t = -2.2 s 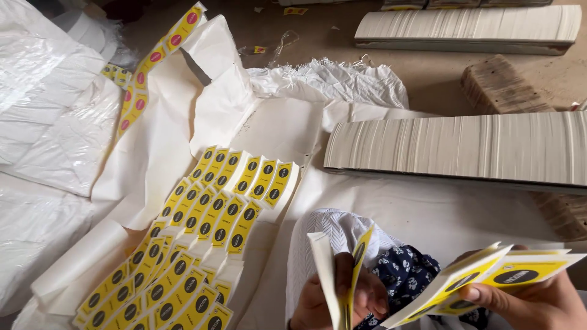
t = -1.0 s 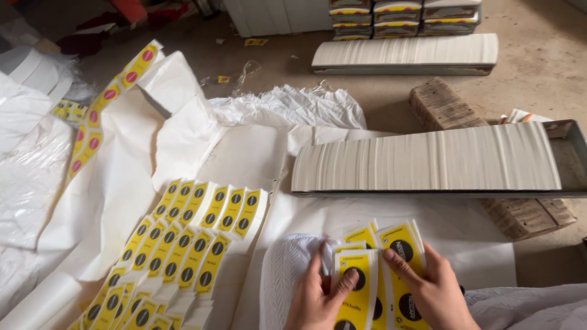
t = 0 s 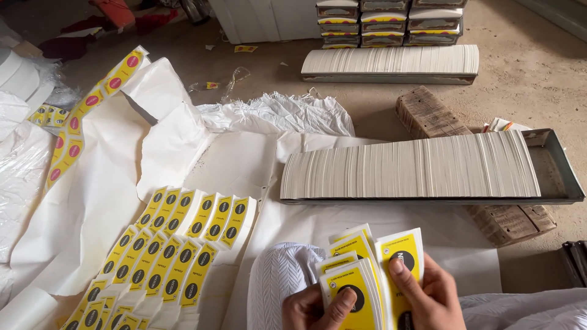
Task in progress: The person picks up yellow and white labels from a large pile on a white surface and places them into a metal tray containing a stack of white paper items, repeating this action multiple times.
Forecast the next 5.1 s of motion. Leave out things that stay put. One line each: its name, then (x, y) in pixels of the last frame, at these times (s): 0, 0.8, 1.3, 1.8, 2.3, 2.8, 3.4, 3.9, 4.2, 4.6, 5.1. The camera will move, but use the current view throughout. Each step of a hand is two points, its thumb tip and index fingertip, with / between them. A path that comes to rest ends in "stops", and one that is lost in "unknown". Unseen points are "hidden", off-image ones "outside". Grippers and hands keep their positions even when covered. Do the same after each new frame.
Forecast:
bunch of yellow and white labels: (374, 284) (369, 277) (357, 276) (359, 275) (356, 276) (356, 282) (350, 284) (257, 308) (273, 299) (289, 297) (278, 301)
left hand: (348, 295)/(351, 285) (343, 292)/(341, 280) (333, 271)/(330, 252) (337, 273)/(340, 262) (306, 257)/(310, 248) unknown
right hand: (395, 265)/(387, 255) (394, 261)/(384, 251) (383, 271)/(391, 266) (387, 269)/(375, 250) (395, 257)/(390, 245) (388, 260)/(387, 258) (356, 296)/(362, 261) (283, 309)/(258, 290) (279, 312)/(262, 283) (285, 313)/(272, 279) (286, 309)/(279, 283)

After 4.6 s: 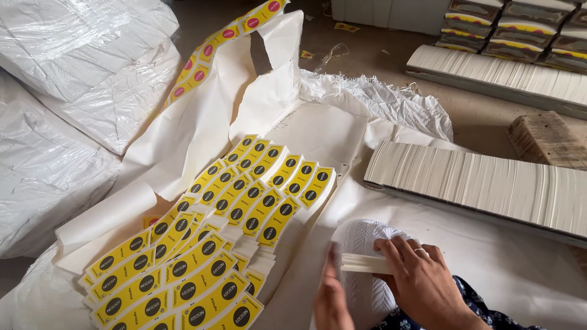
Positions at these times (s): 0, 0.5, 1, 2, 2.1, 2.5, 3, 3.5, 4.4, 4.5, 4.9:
bunch of yellow and white labels: (374, 265) (368, 263) (384, 261) (386, 259) (388, 261) (383, 263) (371, 261) (363, 253) (365, 258) stops
left hand: (318, 311)/(319, 279) (337, 284)/(326, 250) (355, 232)/(350, 223) (359, 266)/(362, 249) (358, 267)/(360, 249) (359, 267)/(362, 248) (362, 263)/(370, 245) (322, 259)/(328, 234) (310, 242)/(292, 216) (329, 242)/(305, 214) (323, 253)/(323, 226)
right hand: (382, 274)/(377, 240) (375, 272)/(373, 247) (457, 223)/(419, 219) (403, 267)/(411, 251) (402, 269)/(411, 252) (402, 277)/(413, 265) (377, 285)/(374, 230) (372, 269)/(371, 239) (369, 269)/(380, 247) stops

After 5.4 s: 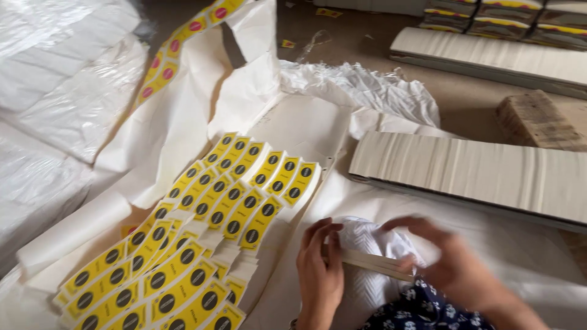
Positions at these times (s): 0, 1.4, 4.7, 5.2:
bunch of yellow and white labels: (367, 262) outside hidden hidden
left hand: (335, 232)/(342, 227) (503, 184)/(517, 133) (322, 329)/(323, 314) (291, 223)/(293, 216)
right hand: (397, 255)/(390, 231) outside unknown

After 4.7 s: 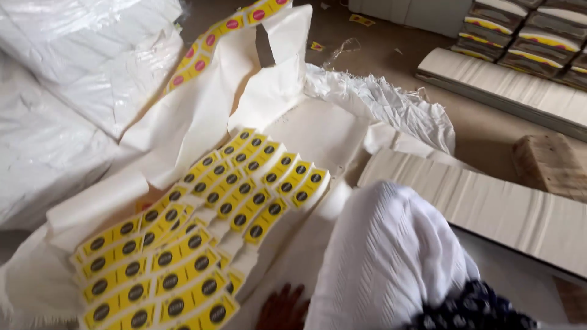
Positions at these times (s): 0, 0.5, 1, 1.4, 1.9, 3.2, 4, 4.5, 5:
bunch of yellow and white labels: hidden hidden hidden hidden hidden (238, 132) (339, 159) (370, 192) (396, 234)
left hand: (303, 314)/(306, 300) (288, 211)/(290, 205) (270, 148)/(260, 128) (260, 141)/(248, 125) (218, 152)/(209, 145) (216, 153)/(202, 144) (221, 161)/(208, 152) (358, 209)/(364, 201) (384, 222)/(380, 216)

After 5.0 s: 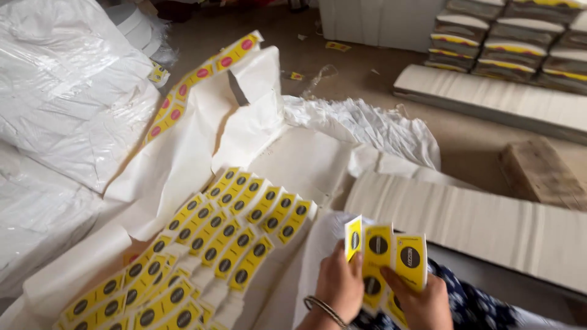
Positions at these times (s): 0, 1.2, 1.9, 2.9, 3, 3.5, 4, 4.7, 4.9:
bunch of yellow and white labels: (381, 266) (390, 253) (429, 243) (435, 238) (435, 240) (418, 243) (405, 233) (322, 234) (326, 235)
left hand: (363, 257)/(360, 249) (382, 256)/(378, 244) (426, 241)/(419, 227) (430, 228)/(428, 221) (416, 226)/(411, 218) (403, 259)/(395, 239) (355, 216)/(353, 194) (265, 248)/(277, 221) (268, 252)/(278, 225)
right hand: (387, 274)/(389, 268) (412, 250)/(412, 253) (446, 243)/(441, 241) (470, 236)/(451, 237) (475, 235)/(460, 238) (454, 232)/(430, 232) (411, 250)/(418, 214) (335, 246)/(331, 216) (339, 248)/(333, 215)

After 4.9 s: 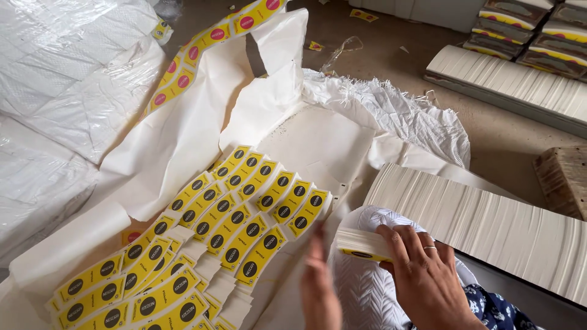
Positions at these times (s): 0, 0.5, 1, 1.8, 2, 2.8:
bunch of yellow and white labels: (371, 246) (388, 257) (394, 257) (482, 227) outside outside
left hand: (304, 259)/(313, 225) (374, 226)/(359, 205) (361, 221)/(354, 213) (449, 232)/(474, 206) (507, 245)/(533, 212) (503, 253)/(505, 242)
right hand: (385, 262)/(382, 224) (405, 265)/(393, 232) (428, 254)/(401, 228) (503, 255)/(500, 222) outside outside

